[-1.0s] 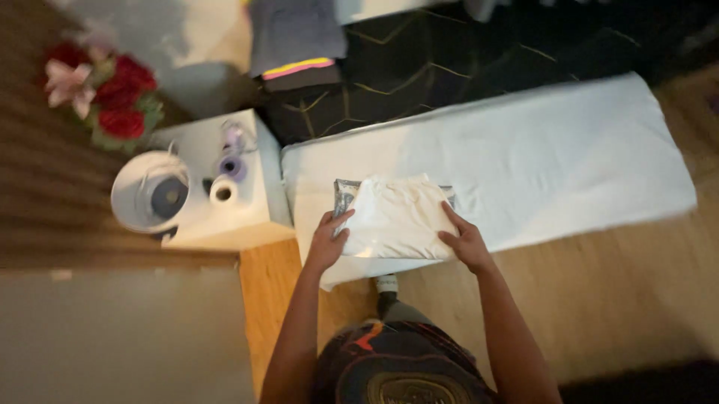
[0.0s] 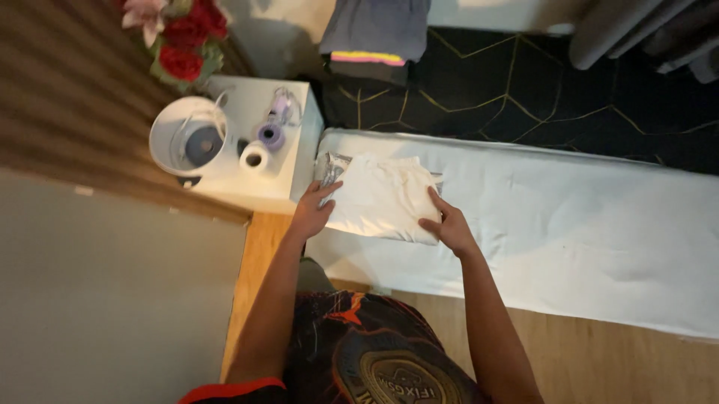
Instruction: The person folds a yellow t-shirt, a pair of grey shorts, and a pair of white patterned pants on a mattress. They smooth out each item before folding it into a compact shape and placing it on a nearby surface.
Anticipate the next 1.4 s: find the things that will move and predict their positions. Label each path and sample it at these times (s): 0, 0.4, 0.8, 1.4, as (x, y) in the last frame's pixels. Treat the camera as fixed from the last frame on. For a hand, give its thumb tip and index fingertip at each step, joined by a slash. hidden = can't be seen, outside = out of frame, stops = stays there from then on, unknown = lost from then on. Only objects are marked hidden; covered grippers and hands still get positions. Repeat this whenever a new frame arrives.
stack of folded white and grey patterned clothes: (383, 198) (385, 116) (430, 11) (442, 15)
left hand: (331, 205)/(341, 183) (338, 119)/(348, 99) (377, 30)/(382, 5) (422, 28)/outside
right hand: (421, 222)/(431, 187) (421, 144)/(430, 112) (467, 46)/(478, 6) (432, 13)/outside

